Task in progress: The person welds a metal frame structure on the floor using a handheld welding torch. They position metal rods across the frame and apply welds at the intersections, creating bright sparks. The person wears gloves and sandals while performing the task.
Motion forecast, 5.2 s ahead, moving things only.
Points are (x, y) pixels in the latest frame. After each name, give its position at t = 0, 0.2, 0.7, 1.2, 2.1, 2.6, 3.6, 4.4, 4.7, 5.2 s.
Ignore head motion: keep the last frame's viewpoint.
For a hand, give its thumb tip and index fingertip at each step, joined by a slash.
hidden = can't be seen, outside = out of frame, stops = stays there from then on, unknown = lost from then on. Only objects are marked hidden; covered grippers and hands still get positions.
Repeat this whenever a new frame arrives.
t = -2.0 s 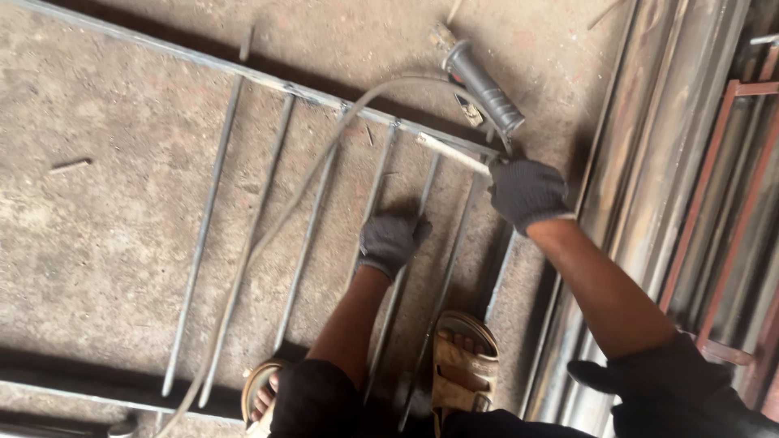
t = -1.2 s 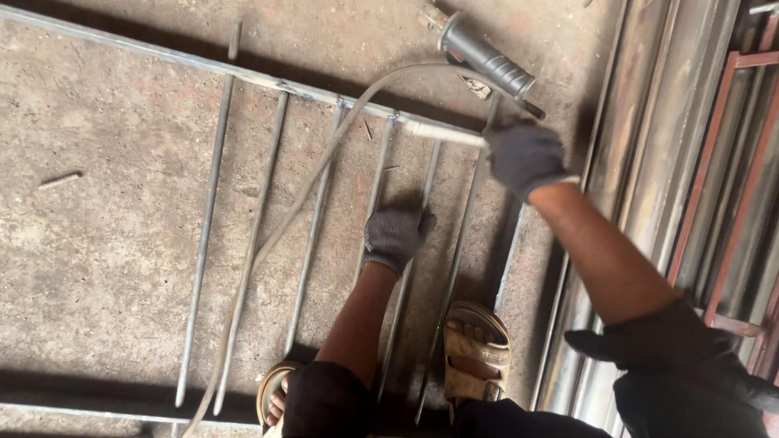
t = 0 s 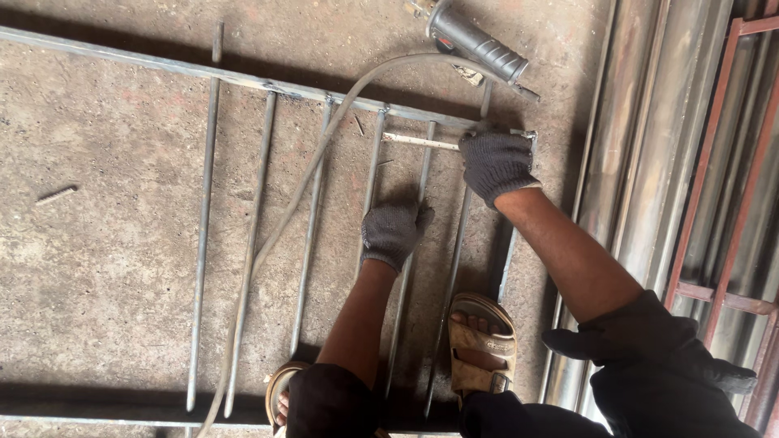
small blue tape measure: (467, 148) (467, 149) (513, 143) (518, 159) (510, 157) (424, 195) (425, 197) (468, 143) stops
right hand: (471, 155)/(478, 142) (469, 154)/(482, 141) (511, 147)/(516, 140) (525, 164)/(530, 161) (514, 162)/(516, 163) (409, 184)/(411, 184) (412, 183)/(415, 189) (474, 154)/(476, 142) (473, 147)/(475, 139) (472, 150)/(476, 134)

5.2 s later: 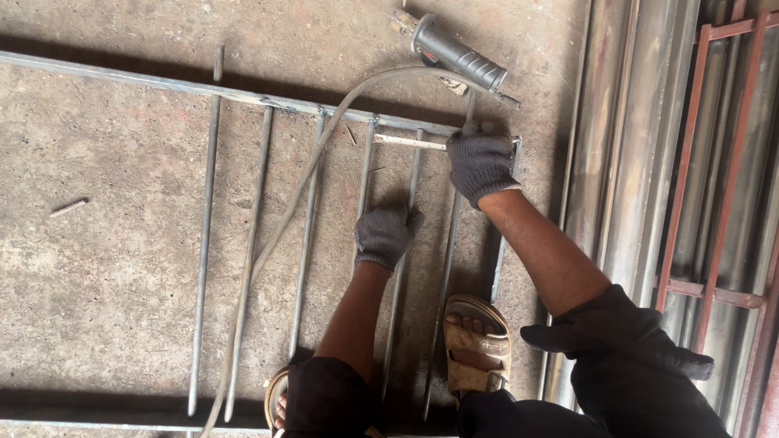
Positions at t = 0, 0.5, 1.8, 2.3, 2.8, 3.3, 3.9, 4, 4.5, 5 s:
welding electrode holder with cable: (459, 55) (459, 55) (459, 55) (459, 55) (459, 55) (459, 55) (439, 43) (442, 43) (545, 116) (535, 191)
small blue tape measure: (455, 147) (455, 148) (507, 152) (504, 157) (503, 158) (558, 167) (528, 194) stops
right hand: (460, 156)/(463, 140) (458, 152)/(462, 142) (509, 155)/(532, 157) (505, 160)/(516, 154) (502, 160)/(517, 155) (547, 179)/(546, 166) (437, 78)/(454, 14) (439, 76)/(455, 12) (534, 133)/(543, 106) (533, 216)/(521, 178)

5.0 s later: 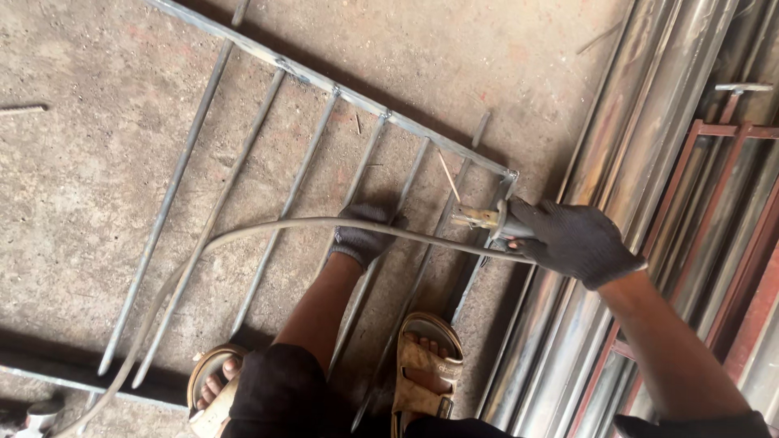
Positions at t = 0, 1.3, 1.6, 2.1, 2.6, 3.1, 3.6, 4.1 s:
welding electrode holder with cable: (521, 223) (506, 203) (505, 202) (505, 202) (532, 194) (520, 117) (498, 69) (515, 84)
thin steel rod: (371, 268) (375, 271) (377, 270) (379, 268) (380, 268) (393, 246) (404, 245) (404, 245)
left hand: (406, 221)/(392, 222) (400, 213)/(386, 223) (399, 215)/(386, 223) (399, 218)/(389, 225) (399, 221)/(391, 225) (401, 223)/(385, 226) (399, 235)/(389, 229) (316, 247)/(294, 250)
right hand: (513, 246)/(510, 207) (498, 225)/(500, 182) (496, 225)/(503, 177) (497, 225)/(513, 184) (519, 214)/(526, 180) (515, 141)/(527, 106) (496, 82)/(505, 50) (536, 156)/(558, 127)

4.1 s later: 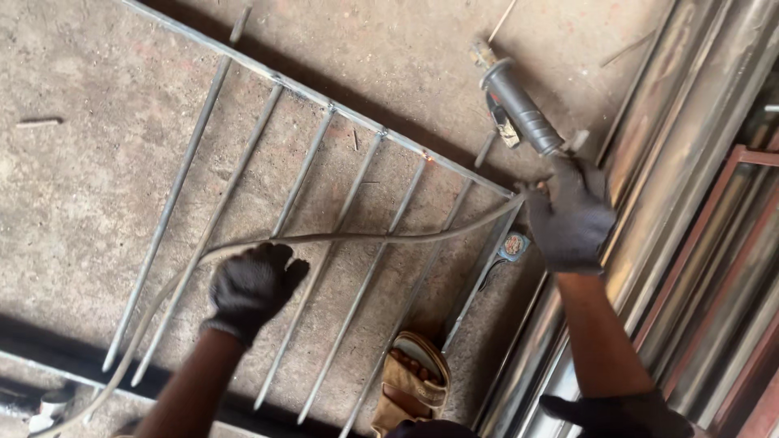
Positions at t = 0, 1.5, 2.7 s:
small blue tape measure: (514, 247) (507, 249) (392, 283)
left hand: (305, 265)/(285, 267) (430, 284)/(416, 283) (403, 261)/(408, 252)
right hand: (537, 187)/(561, 159) (497, 262)/(519, 226) (488, 157)/(534, 121)

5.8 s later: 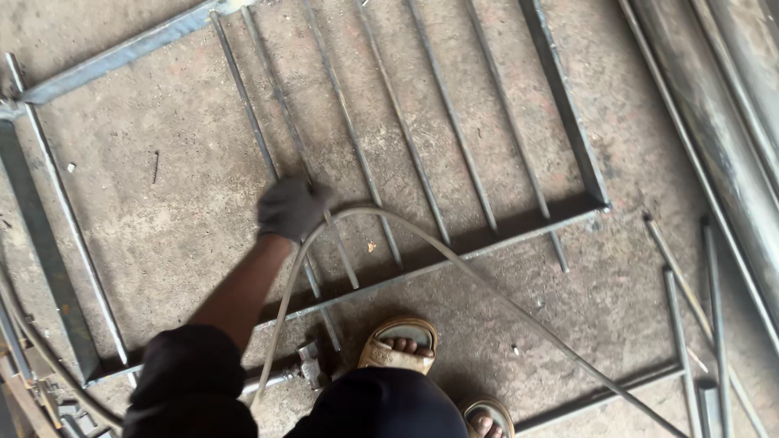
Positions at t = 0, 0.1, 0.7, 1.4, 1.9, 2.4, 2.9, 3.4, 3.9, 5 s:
small blue tape measure: (304, 204) (263, 179) (217, 161) (219, 159) (222, 171) (219, 165) (225, 171) (211, 161) (294, 296) (328, 153)
thin steel rod: (297, 146) (297, 146) (297, 146) (297, 146) (297, 146) (297, 146) (297, 146) (302, 146) (307, 159) (285, 132)
left hand: (327, 182)/(311, 209) (294, 158)/(275, 172) (241, 134)/(216, 142) (246, 130)/(216, 135) (242, 142)/(218, 147) (231, 139)/(218, 144) (239, 148)/(222, 149) (226, 139)/(224, 147) (326, 278)/(313, 273) (308, 135)/(325, 131)
right hand: (698, 307)/(734, 280) (688, 286)/(724, 258) (582, 36)/(616, 0) outside (374, 81)/(360, 36) outside outside (297, 195)/(321, 200) (295, 183)/(316, 192) (313, 165)/(307, 134)

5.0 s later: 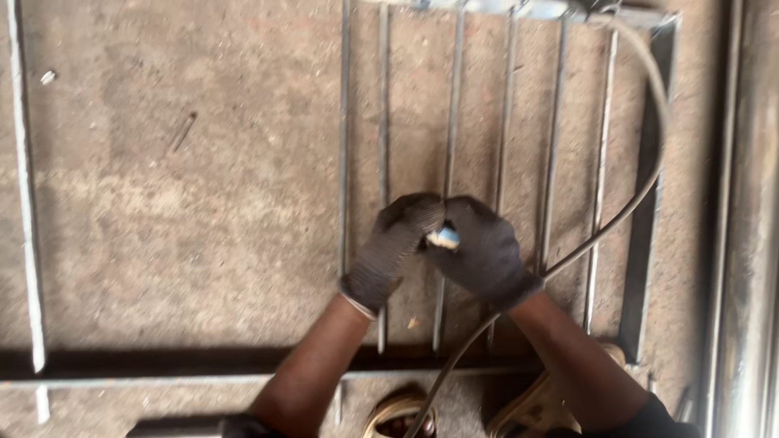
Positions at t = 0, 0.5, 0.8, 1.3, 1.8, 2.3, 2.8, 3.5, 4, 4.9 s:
small blue tape measure: (443, 237) (511, 176) (523, 172) stops
left hand: (429, 208)/(438, 202) (391, 107)/(388, 120) (403, 115)/(374, 131) (410, 105)/(384, 131) (412, 97)/(392, 120) (417, 125)/(394, 134) (419, 128)/(380, 135) (412, 102)/(390, 119) (407, 98)/(385, 102) (408, 94)/(388, 95)
right hand: (422, 243)/(433, 210) (487, 184)/(487, 159) (515, 157)/(514, 146) stops

